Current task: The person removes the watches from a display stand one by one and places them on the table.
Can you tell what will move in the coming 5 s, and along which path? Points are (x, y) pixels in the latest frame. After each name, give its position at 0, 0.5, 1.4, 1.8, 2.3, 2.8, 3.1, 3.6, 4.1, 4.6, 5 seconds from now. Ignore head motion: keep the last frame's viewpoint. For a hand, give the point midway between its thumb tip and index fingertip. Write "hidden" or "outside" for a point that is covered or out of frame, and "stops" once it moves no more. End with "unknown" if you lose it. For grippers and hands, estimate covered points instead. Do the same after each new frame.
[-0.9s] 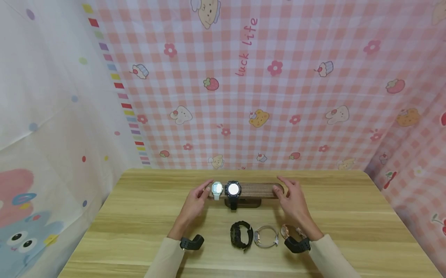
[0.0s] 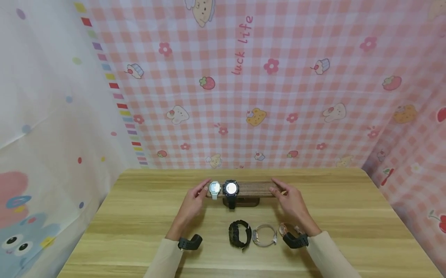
pale mint digital watch: (215, 189) (215, 189) (215, 188) (214, 188) (211, 187) (203, 188) (200, 190) (199, 201) (209, 214) (216, 222) (219, 227)
left hand: (209, 180) (210, 181) (219, 185) (218, 184) (215, 183) (208, 184) (204, 186) (203, 196) (213, 210) (220, 219) (223, 225)

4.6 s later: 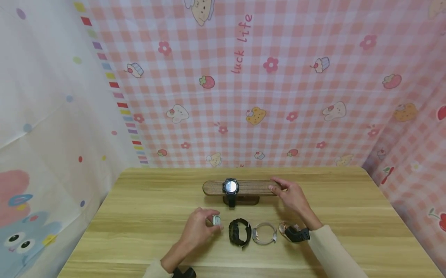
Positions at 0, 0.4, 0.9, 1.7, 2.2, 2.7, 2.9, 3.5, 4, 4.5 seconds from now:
pale mint digital watch: (216, 221) (219, 226) (221, 229) (220, 228) (214, 231) stops
left hand: (220, 217) (223, 223) (226, 226) (224, 222) (216, 197) (224, 184) (227, 183) (232, 185) stops

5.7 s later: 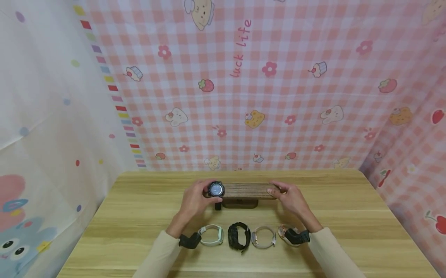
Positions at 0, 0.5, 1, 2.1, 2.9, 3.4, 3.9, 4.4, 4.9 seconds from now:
black round-faced sports watch: (217, 191) (212, 190) (207, 191) (188, 200) (184, 213) (185, 223) (187, 228) stops
left hand: (219, 188) (215, 187) (210, 187) (192, 196) (189, 209) (190, 218) (193, 223) stops

